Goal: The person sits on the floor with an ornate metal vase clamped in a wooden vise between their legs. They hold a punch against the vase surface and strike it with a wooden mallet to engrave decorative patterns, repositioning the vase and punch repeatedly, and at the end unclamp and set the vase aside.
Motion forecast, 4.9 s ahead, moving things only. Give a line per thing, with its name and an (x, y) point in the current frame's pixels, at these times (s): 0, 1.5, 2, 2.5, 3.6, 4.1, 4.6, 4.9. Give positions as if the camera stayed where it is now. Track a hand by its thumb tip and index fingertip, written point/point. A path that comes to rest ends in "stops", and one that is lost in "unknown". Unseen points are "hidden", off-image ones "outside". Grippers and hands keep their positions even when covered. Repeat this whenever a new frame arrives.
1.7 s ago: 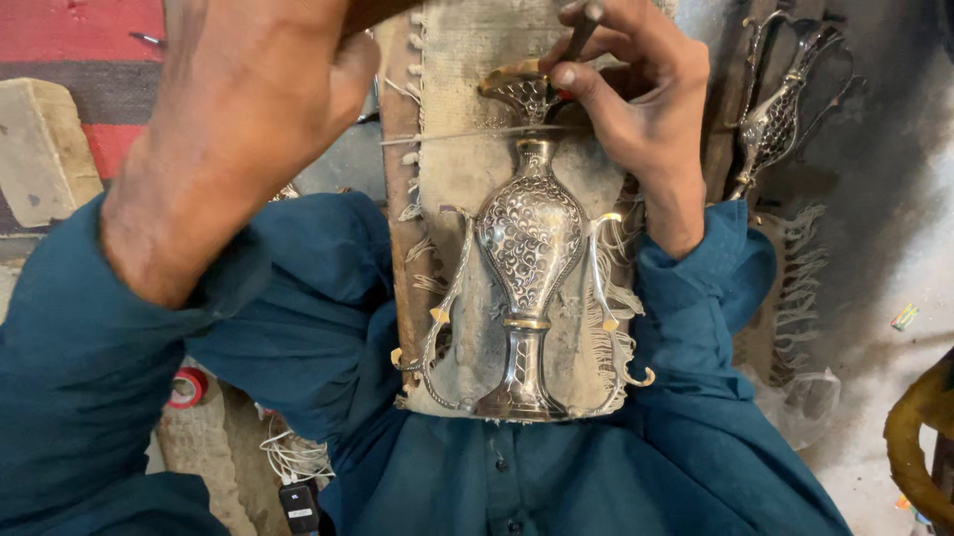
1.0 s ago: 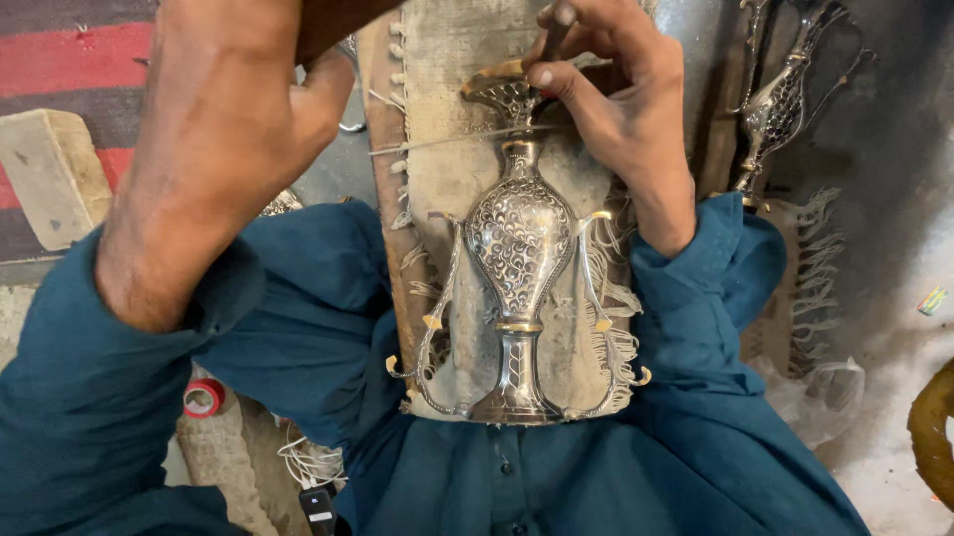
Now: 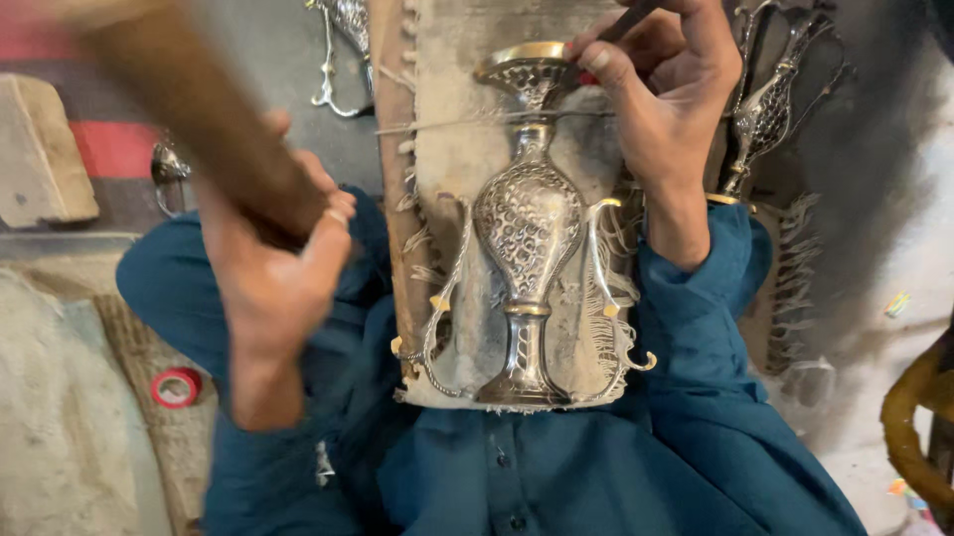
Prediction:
wooden mallet stick: (186, 101) hidden hidden hidden hidden hidden (382, 57) (381, 101)
metal engraving punch: (614, 33) (577, 33) (580, 31) (582, 31) (572, 39) (559, 45) (597, 39) (562, 60)
left hand: (339, 201)/(271, 136) (333, 72)/(373, 16) unknown
right hand: (594, 48)/outside (566, 42)/(591, 14) (568, 40)/(590, 4) (565, 42)/(581, 16) (569, 47)/(582, 28) (562, 45)/(576, 34) (631, 22)/(661, 8) (567, 34)/(581, 20)

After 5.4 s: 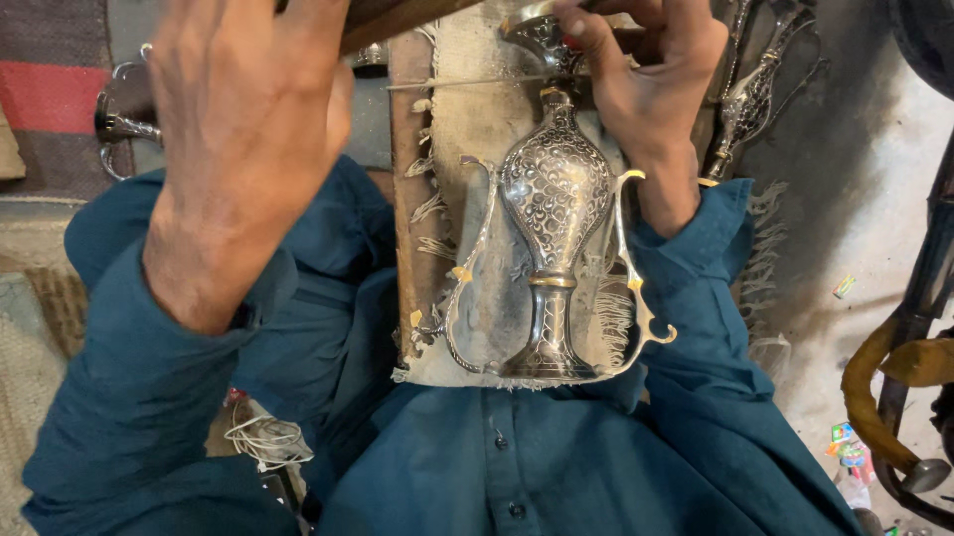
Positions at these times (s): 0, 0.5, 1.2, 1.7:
wooden mallet stick: (391, 18) (152, 30) hidden hidden
left hand: (309, 74)/outside (336, 16)/outside unknown

